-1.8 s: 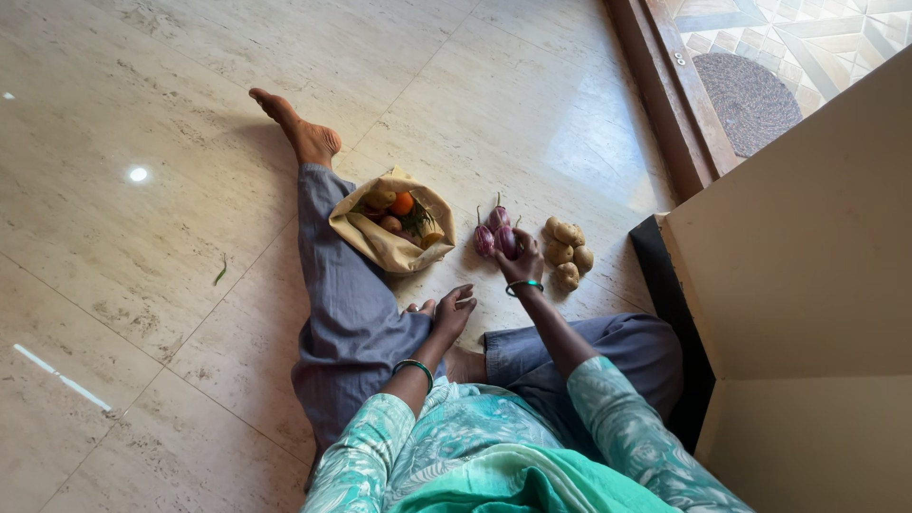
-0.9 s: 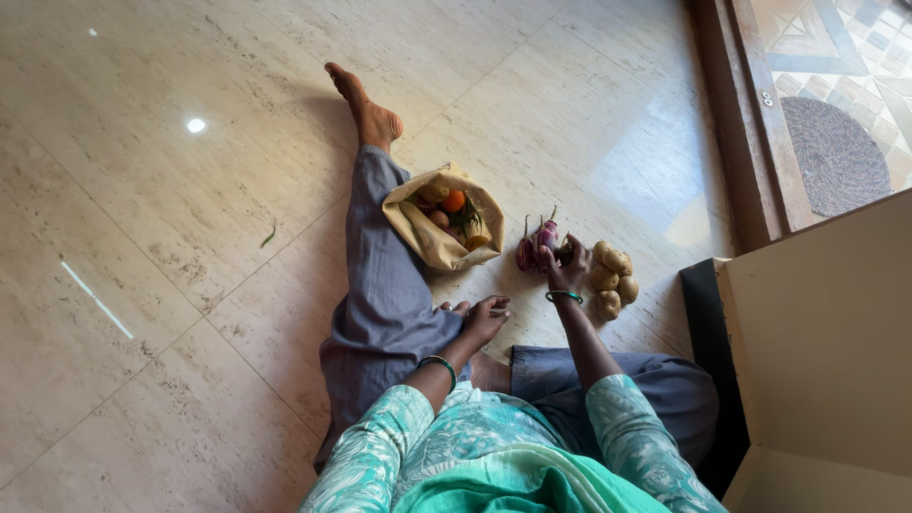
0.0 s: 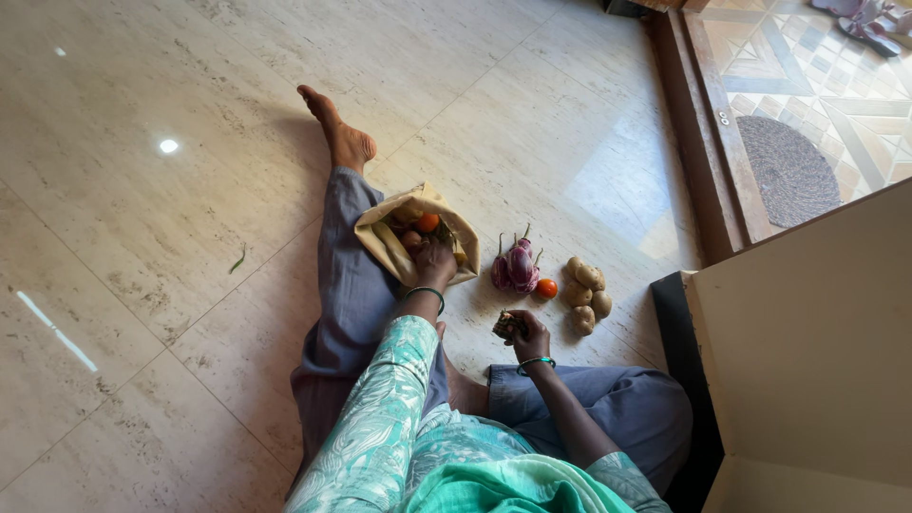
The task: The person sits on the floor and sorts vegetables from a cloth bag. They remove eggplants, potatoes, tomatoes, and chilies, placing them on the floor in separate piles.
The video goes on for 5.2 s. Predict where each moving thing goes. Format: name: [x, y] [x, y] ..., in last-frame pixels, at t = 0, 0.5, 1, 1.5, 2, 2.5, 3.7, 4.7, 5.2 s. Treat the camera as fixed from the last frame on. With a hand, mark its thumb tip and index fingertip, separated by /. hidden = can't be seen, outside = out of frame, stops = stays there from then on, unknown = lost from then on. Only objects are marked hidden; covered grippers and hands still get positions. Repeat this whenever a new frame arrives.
bunch of green chilies: [506, 326] [504, 328] [502, 327] [503, 328] [500, 325] [498, 323] [480, 320] [492, 324] [491, 317]
left hand: [451, 256]/[445, 247] [447, 249]/[445, 250] [432, 249]/[429, 236] [426, 239]/[418, 234] [421, 238]/[417, 233] [413, 235]/[408, 226] [487, 326]/[485, 309] [487, 317]/[493, 315] [494, 321]/[491, 312]
right hand: [510, 325]/[509, 313] [506, 327]/[503, 314] [505, 328]/[501, 316] [504, 327]/[499, 316] [503, 325]/[502, 311] [501, 323]/[499, 311] [495, 325]/[485, 318] [490, 323]/[492, 313] [493, 313]/[494, 307]

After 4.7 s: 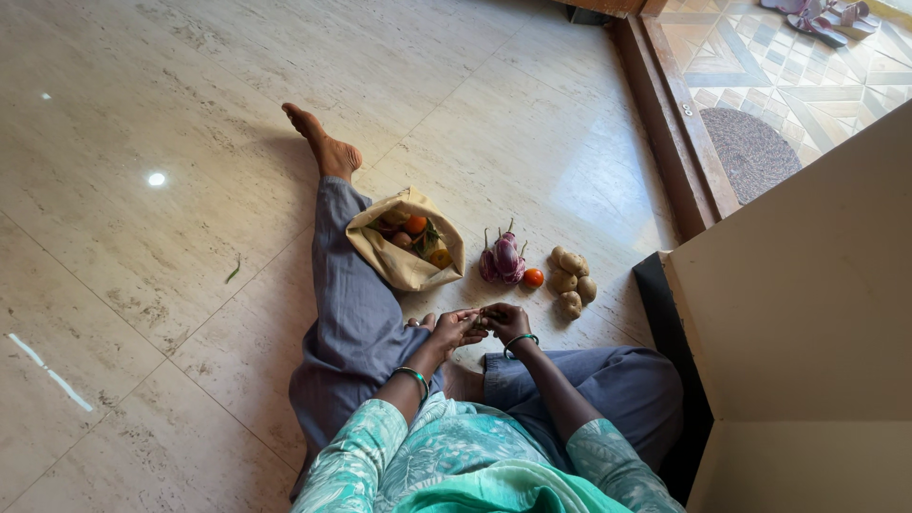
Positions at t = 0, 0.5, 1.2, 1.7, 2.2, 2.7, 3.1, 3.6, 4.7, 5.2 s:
bunch of green chilies: [483, 321] [481, 314] [481, 311] [477, 315] [483, 312] [488, 319] [474, 322] [473, 324] [465, 322] [481, 319]

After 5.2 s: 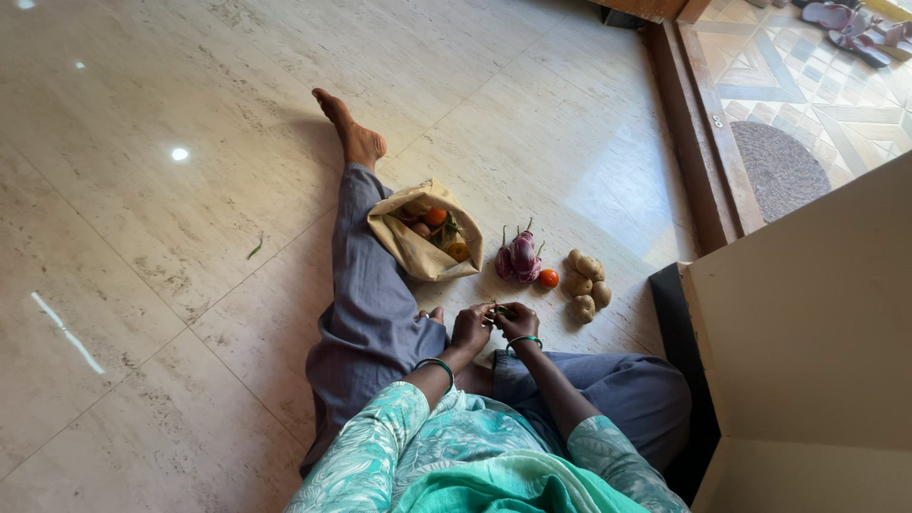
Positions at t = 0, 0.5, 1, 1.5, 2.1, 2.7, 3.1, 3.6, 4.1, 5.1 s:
bunch of green chilies: [497, 312] [516, 316] [516, 311] [509, 313] [511, 311] [513, 312] [512, 314] [508, 313] [504, 315] [486, 325]
left hand: [491, 324]/[495, 305] [415, 252]/[388, 231] [442, 240]/[445, 235] [437, 239]/[435, 232] [442, 235]/[438, 234] [427, 224]/[426, 225] [427, 223]/[423, 234] [403, 230]/[400, 224] [445, 298]/[450, 280] [492, 335]/[492, 314]
right hand: [494, 311]/[497, 306] [516, 308]/[520, 307] [522, 310]/[524, 302] [512, 310]/[512, 302] [512, 308]/[513, 299] [512, 308]/[513, 300] [512, 309]/[511, 301] [508, 308]/[507, 300] [504, 313]/[502, 304] [494, 322]/[485, 313]

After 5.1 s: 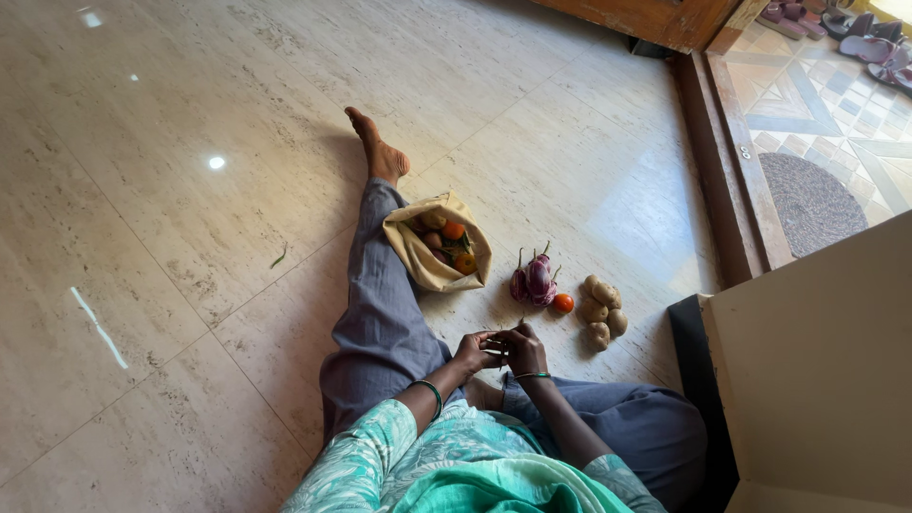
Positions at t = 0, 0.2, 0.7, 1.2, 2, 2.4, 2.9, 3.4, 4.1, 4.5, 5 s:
bunch of green chilies: [500, 346] [492, 341] [495, 331] [497, 330] [581, 320] [580, 320] [578, 321] [576, 318] [574, 320] [566, 324] [518, 328]
beige cloth bag: [437, 244] [437, 244] [437, 244] [437, 244] [437, 244] [437, 244] [437, 244] [433, 219] [440, 220] stops
left hand: [506, 356]/[507, 335] [502, 347]/[500, 326] [506, 345]/[507, 320] [505, 338]/[506, 320] [516, 327]/[509, 324] [522, 317]/[512, 316] [447, 262]/[459, 245] [443, 244]/[449, 237] [439, 225]/[440, 226] [443, 242]/[447, 235] [519, 339]/[526, 329]
right hand: [509, 344]/[500, 334] [505, 347]/[493, 341] [509, 333]/[501, 324] [506, 338]/[493, 328] [585, 320]/[584, 309] [582, 319]/[580, 307] [580, 320]/[579, 309] [578, 318]/[578, 307] [575, 319]/[574, 309] [568, 323]/[566, 311] [522, 332]/[518, 320]

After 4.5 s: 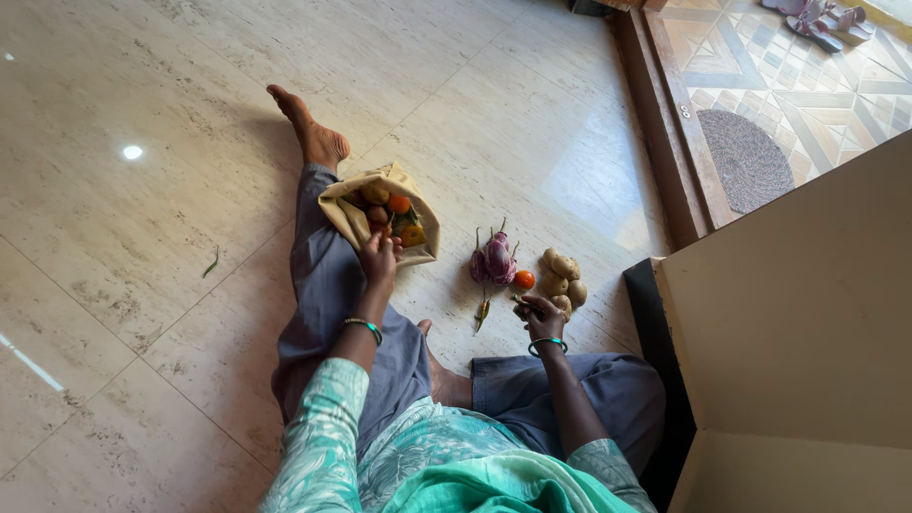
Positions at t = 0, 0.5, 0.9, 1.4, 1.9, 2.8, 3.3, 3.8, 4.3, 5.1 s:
bunch of green chilies: [523, 308] [475, 317] [472, 316] [466, 316] [464, 312] [459, 311] [460, 313] [459, 310] [465, 311] [467, 311]
left hand: [390, 235]/[394, 227] [478, 328]/[484, 317] [478, 330]/[479, 313] [471, 325]/[468, 303] [470, 325]/[469, 305] [467, 319]/[462, 298] [469, 321]/[466, 303] [466, 315]/[460, 291] [473, 321]/[469, 296] [474, 323]/[471, 304]
right hand: [525, 306]/[522, 294] [480, 323]/[475, 311] [486, 320]/[478, 310] [477, 323]/[466, 318] [479, 315]/[469, 309] [474, 318]/[461, 312] [476, 313]/[464, 305] [473, 316]/[460, 309] [477, 310]/[466, 302] [476, 308]/[475, 300]

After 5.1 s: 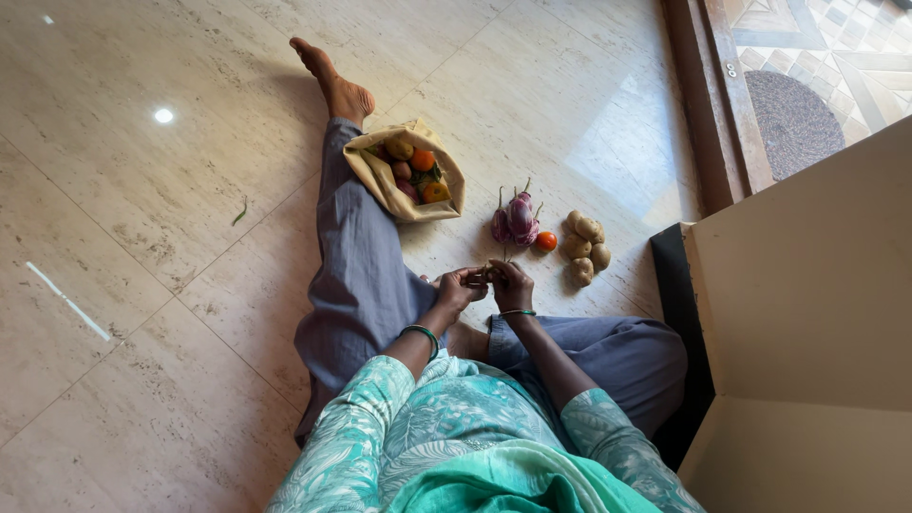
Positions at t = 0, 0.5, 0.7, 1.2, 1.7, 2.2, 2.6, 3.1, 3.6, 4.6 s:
bunch of green chilies: [483, 275] [479, 280] [480, 280] [480, 280] [481, 281] [483, 277] [484, 275] [607, 261] [597, 260] [584, 255]
left hand: [490, 288]/[488, 269] [488, 287]/[487, 268] [489, 290]/[488, 271] [489, 289]/[488, 270] [492, 289]/[492, 269] [490, 286]/[494, 266] [490, 282]/[492, 262] [492, 271]/[496, 264] [439, 205]/[440, 196] [447, 172]/[440, 163]
right hand: [492, 273]/[492, 264] [488, 280]/[485, 274] [490, 277]/[487, 271] [487, 281]/[484, 275] [491, 276]/[487, 271] [489, 279]/[487, 272] [491, 278]/[489, 271] [612, 262]/[616, 255] [600, 258]/[603, 251] [589, 253]/[591, 246]

